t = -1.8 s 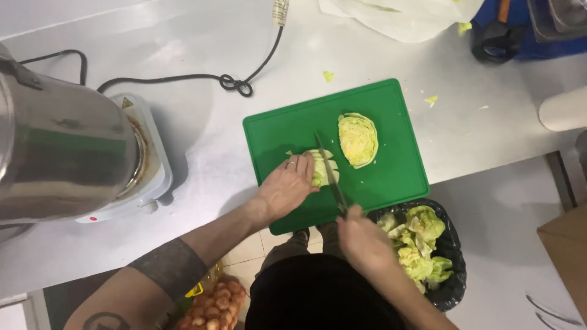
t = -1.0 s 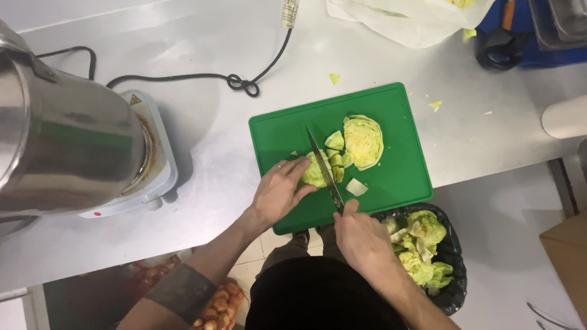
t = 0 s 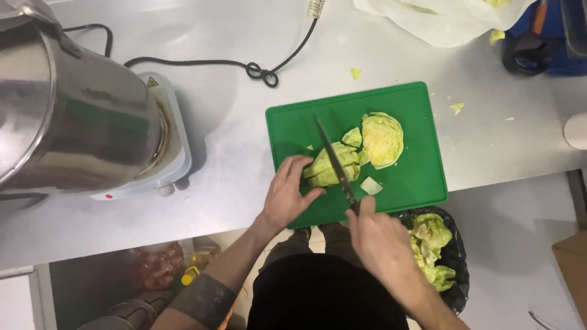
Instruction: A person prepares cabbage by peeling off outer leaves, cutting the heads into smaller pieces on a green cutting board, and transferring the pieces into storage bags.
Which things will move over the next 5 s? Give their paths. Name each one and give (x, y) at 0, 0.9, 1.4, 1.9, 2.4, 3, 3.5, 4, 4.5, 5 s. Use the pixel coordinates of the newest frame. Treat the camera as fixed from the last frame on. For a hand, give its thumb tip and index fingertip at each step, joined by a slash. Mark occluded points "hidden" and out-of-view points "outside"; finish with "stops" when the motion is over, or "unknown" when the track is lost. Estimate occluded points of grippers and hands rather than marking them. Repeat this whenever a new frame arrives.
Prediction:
black-handled chef's knife: (339, 170) (325, 172) (421, 150) (471, 151) (429, 144) (416, 159) (399, 144) (406, 154) (389, 152) (448, 150)
cabbage half: (334, 165) (332, 163) (418, 135) stops
cabbage half: (382, 139) (382, 139) (382, 139) (389, 147) (398, 144) (398, 145) (398, 144) (399, 144) (400, 143) (399, 153)
left hand: (325, 190)/(312, 160) (320, 179)/(314, 166) (385, 180)/(389, 126) (390, 135)/(414, 143) (373, 165)/(398, 145) (392, 160)/(388, 139) (389, 163)/(387, 142) (389, 159)/(385, 144) (390, 161)/(381, 143) (382, 163)/(418, 147)
right hand: (350, 214)/(359, 218) (335, 210)/(345, 213) (419, 198)/(416, 203) (465, 192)/(465, 197) (436, 183)/(436, 188) (432, 201)/(441, 211) (407, 183)/(413, 185) (420, 195)/(428, 202) (396, 191)/(406, 196) (452, 192)/(457, 199)

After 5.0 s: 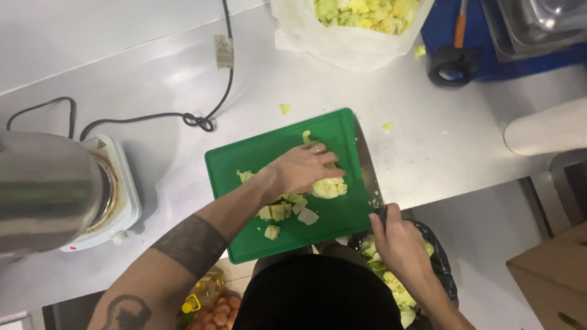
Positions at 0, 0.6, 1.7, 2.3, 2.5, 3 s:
black-handled chef's knife: (369, 174) (334, 184) (327, 192) (312, 190) stops
left hand: (311, 192)/(343, 173) (315, 202)/(306, 171) (311, 197)/(298, 175) (302, 193)/(296, 181) stops
right hand: (373, 217)/(384, 223) (341, 227)/(353, 236) (335, 237)/(346, 247) (319, 234)/(336, 239) (324, 234)/(340, 232) (318, 228)/(329, 229)

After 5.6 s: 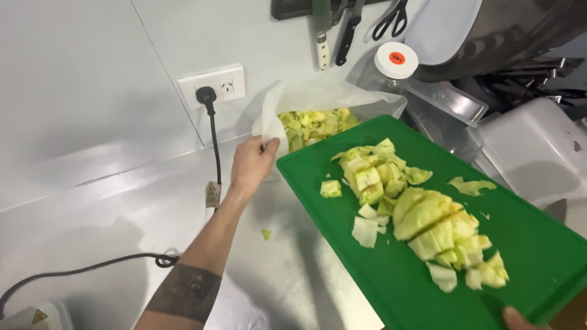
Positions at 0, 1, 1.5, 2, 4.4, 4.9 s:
green cutting board: hidden (418, 194) (370, 249) (339, 283) (236, 250) (236, 250)
white plastic bag of chopped cabbage: (321, 124) (322, 120) (314, 140) stops
left hand: (277, 140)/(272, 157) (273, 138)/(266, 164) (265, 161)/(254, 164) outside unknown

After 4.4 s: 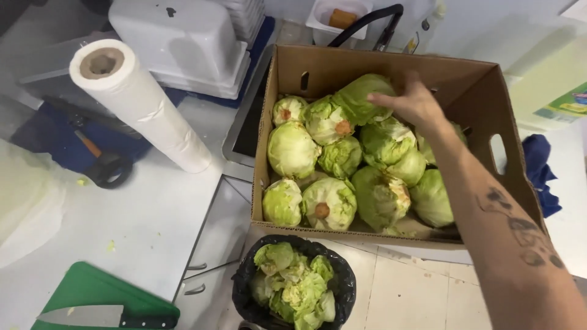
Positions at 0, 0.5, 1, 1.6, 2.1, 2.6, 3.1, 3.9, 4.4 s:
whole cabbage head: (364, 98) (370, 96) (389, 232) outside outside outside outside outside outside
outer cabbage leaf: hidden hidden hidden hidden (294, 320) outside (326, 312) hidden hidden
right hand: (371, 98)/(399, 81) (364, 94)/(389, 72) (412, 237)/(411, 182) outside (299, 317)/(297, 302) outside (319, 326)/(321, 309) outside outside

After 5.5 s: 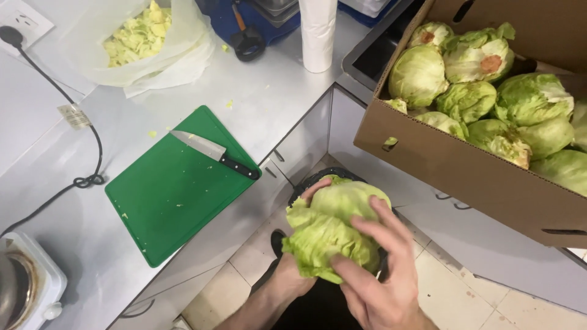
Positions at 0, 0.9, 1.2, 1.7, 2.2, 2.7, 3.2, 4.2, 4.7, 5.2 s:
black-handled chef's knife: (216, 152) (216, 152) (216, 152) (216, 152) (216, 152) (217, 147) (206, 140) (189, 166) (191, 178) (198, 175)
whole cabbage head: (347, 209) (304, 167) (260, 161) (243, 188) (194, 193) (103, 202) (112, 180) (164, 177) (170, 177) (171, 175)
outer cabbage leaf: (326, 246) (301, 268) (355, 261) hidden hidden hidden hidden hidden hidden hidden
left hand: (336, 250)/(325, 191) (266, 171)/(297, 156) (214, 170)/(272, 150) (209, 187)/(277, 179) (180, 222)/(161, 162) (86, 220)/(104, 175) (126, 203)/(99, 168) (178, 199)/(150, 169) (182, 199)/(160, 167) (181, 196)/(163, 165)
right hand: (336, 263)/(333, 253) (316, 324)/(310, 286) (379, 259)/(369, 245) (292, 248)/(311, 170) (186, 207)/(209, 172) (221, 168)/(238, 148) (204, 169)/(221, 171) (204, 196)/(216, 199) (211, 213)/(230, 210) (212, 208)/(230, 205)

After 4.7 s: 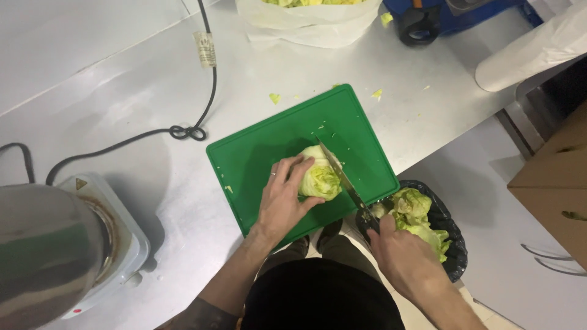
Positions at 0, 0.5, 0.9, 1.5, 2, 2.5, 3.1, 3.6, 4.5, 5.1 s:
black-handled chef's knife: (349, 186) (333, 174) (342, 156) (347, 113) (347, 113) (347, 113) (347, 113) (349, 112) (305, 178) (313, 187)
whole cabbage head: (318, 174) (320, 173) (314, 178) (268, 216) (274, 215) (283, 212) (285, 210) (293, 172) stops
cabbage stem-end slice: hidden (344, 162) (344, 162) (339, 162) (430, 199) (432, 247) hidden hidden hidden hidden
left hand: (325, 204)/(311, 160) (325, 200)/(314, 159) (327, 207)/(302, 159) (254, 263)/(251, 183) (255, 262)/(274, 185) (256, 262)/(289, 190) (283, 254)/(276, 175) (296, 198)/(287, 154) (300, 197)/(280, 162) (300, 195)/(280, 163)
right hand: (370, 236)/(386, 236) (341, 216)/(354, 215) (353, 196)/(370, 198) (329, 174)/(343, 149) (412, 201)/(434, 181) (418, 256)/(438, 246) (387, 158)/(403, 144) (371, 145)/(379, 139) (331, 221)/(340, 224) (341, 236)/(356, 219)

